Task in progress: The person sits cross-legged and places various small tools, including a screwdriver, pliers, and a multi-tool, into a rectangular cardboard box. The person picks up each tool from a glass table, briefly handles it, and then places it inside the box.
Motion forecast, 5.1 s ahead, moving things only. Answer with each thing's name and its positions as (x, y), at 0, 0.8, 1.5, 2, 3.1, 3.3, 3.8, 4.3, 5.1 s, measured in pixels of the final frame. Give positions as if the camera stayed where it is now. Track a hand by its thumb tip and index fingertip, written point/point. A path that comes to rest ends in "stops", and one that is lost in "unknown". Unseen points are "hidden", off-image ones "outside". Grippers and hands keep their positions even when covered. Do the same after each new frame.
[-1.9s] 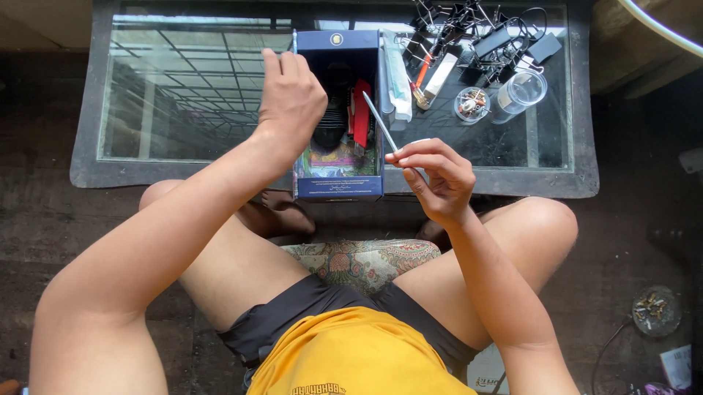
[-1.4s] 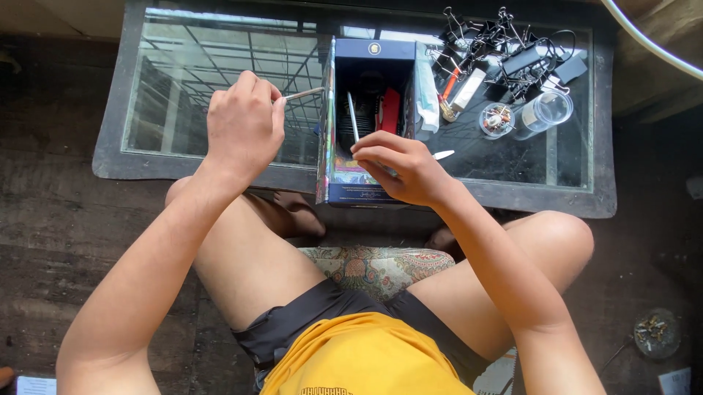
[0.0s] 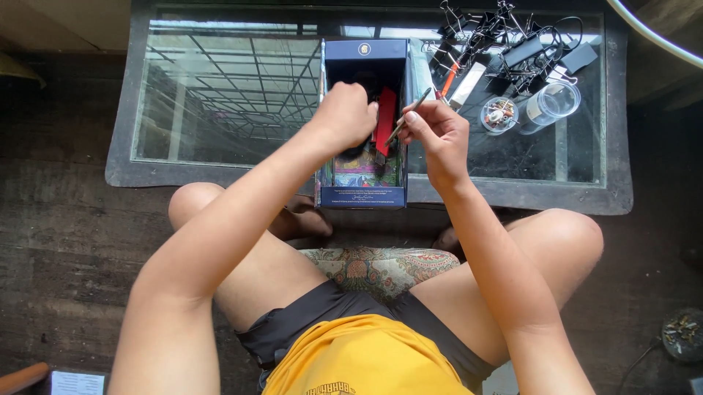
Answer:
slim silver metal tool: (409, 115) (410, 133) (410, 134) (418, 131) (427, 132) (427, 129) (385, 130) hidden hidden
left hand: (375, 106)/(361, 112) (368, 127)/(351, 100) (370, 130)/(353, 99) (380, 123)/(356, 92) (369, 109)/(348, 82) (365, 97)/(354, 99) (290, 130)/(295, 137) (298, 109)/(306, 116) (313, 122)/(316, 123)
right hand: (410, 112)/(405, 108) (412, 132)/(407, 124) (413, 132)/(409, 125) (421, 129)/(417, 122) (428, 131)/(425, 122) (428, 129)/(426, 118) (387, 133)/(389, 113) (331, 95)/(332, 89) (448, 115)/(440, 107)

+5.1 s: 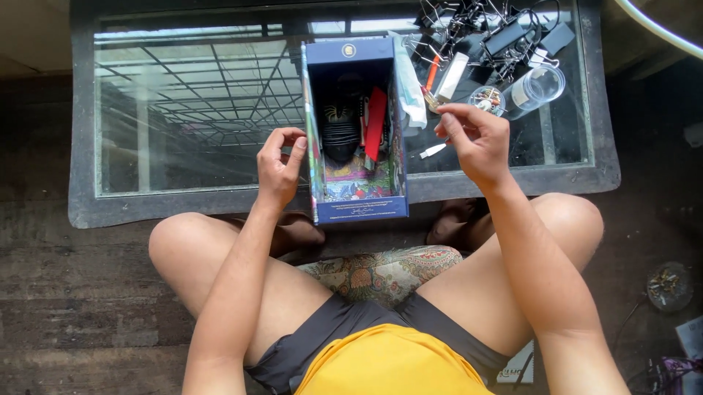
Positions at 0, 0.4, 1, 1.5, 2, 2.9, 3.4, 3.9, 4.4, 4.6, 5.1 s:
left hand: (302, 137)/(304, 136) (304, 144)/(304, 141) (298, 135)/(305, 142) (295, 136)/(303, 138) (305, 147)/(306, 145) (302, 149)/(304, 143) stops
right hand: (445, 115)/(436, 108) (473, 100)/(468, 92) (447, 159)/(440, 139) (429, 155)/(426, 144) (425, 155)/(422, 149) (447, 150)/(445, 144) (448, 149)/(446, 146) (445, 147)/(440, 142) (443, 152)/(430, 143) (440, 151)/(429, 141) (435, 116)/(424, 89)

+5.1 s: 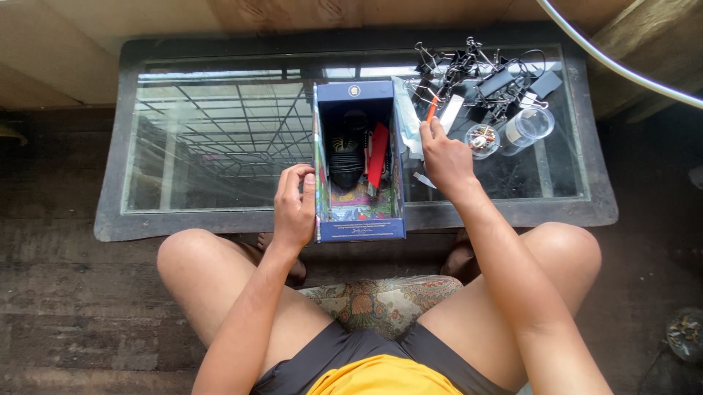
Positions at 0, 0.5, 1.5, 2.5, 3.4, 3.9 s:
left hand: (308, 176)/(313, 173) (309, 174)/(313, 172) (307, 156)/(305, 154) stops
right hand: (434, 150)/(424, 126) (434, 138)/(436, 118) (327, 154)/(326, 151) (328, 154)/(326, 151) (329, 162)/(327, 159) (343, 147)/(339, 142)

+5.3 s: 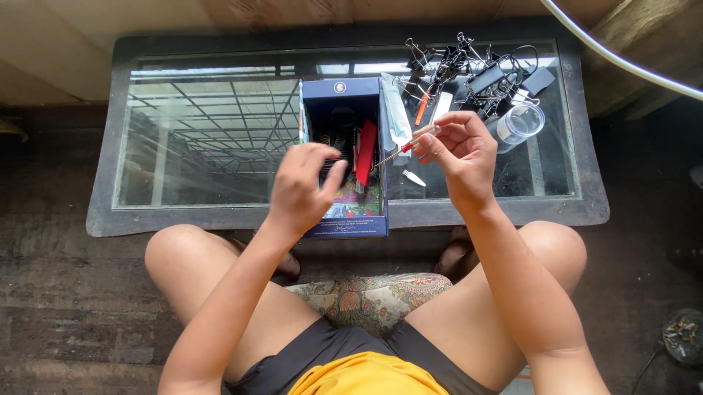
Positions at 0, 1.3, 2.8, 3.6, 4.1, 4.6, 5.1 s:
flat red utility knife: (365, 153) (371, 153) (362, 149) (359, 153) (360, 157) (347, 157) (334, 140)
left hand: (342, 162)/(340, 157) (373, 147)/(364, 145) (365, 148)/(349, 132) (361, 142)/(352, 145) (361, 146)/(354, 152) (352, 154)/(340, 151) (324, 144)/(322, 142)

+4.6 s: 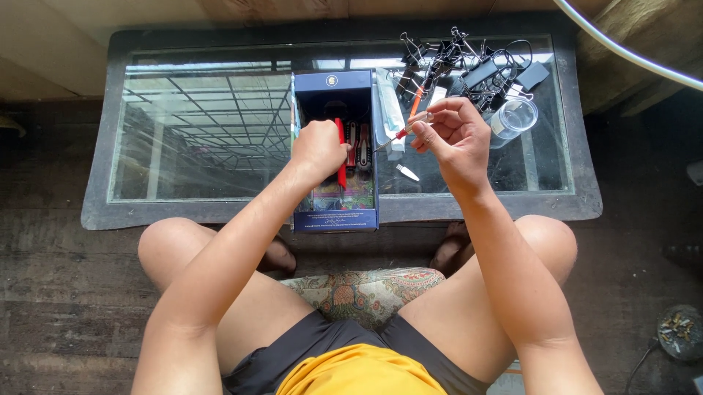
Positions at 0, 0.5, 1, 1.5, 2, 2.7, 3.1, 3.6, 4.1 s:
flat red utility knife: (341, 151) (328, 134) (315, 117) (311, 126) (306, 135) (307, 134) (308, 133) (353, 147) (360, 142)
left hand: (346, 149)/(333, 146) (318, 139)/(316, 137) (316, 144)/(320, 143) (299, 139)/(298, 128) (311, 144)/(295, 126) (307, 134)/(299, 128) (306, 136)/(299, 130) (356, 145)/(349, 155) (350, 136)/(346, 139)

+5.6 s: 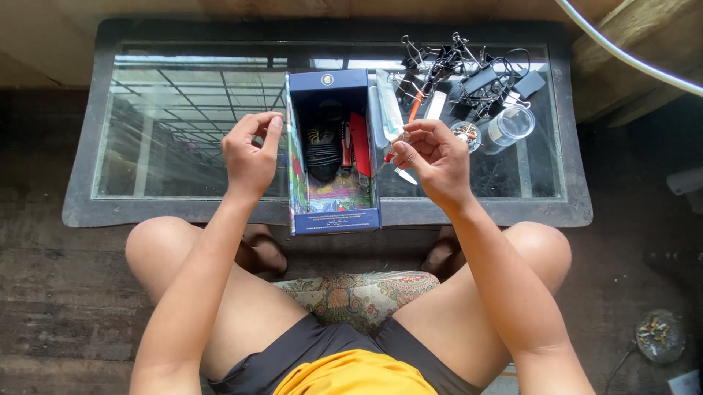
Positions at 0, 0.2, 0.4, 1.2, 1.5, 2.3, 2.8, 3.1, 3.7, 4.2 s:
small screwdriver with clear and red handle: (390, 156) (379, 160) (377, 158) (363, 155) (355, 161) (360, 151) (364, 164) (376, 168) (368, 148) (372, 143)
left hand: (275, 117)/(281, 114) (276, 128)/(283, 124) (282, 124)/(286, 123) (304, 130)/(305, 125) (332, 163)/(334, 159) (322, 153)/(327, 152) (281, 130)/(289, 140) (282, 125)/(282, 152) (284, 127)/(284, 151) (288, 126)/(288, 146)
right hand: (396, 147)/(403, 129) (386, 150)/(388, 132) (386, 146)/(387, 128) (383, 156)/(392, 145) (375, 165)/(382, 154) (388, 153)/(394, 144) (389, 152)/(391, 142) (388, 147)/(389, 136) (385, 151)/(391, 144) (385, 153)/(392, 145)

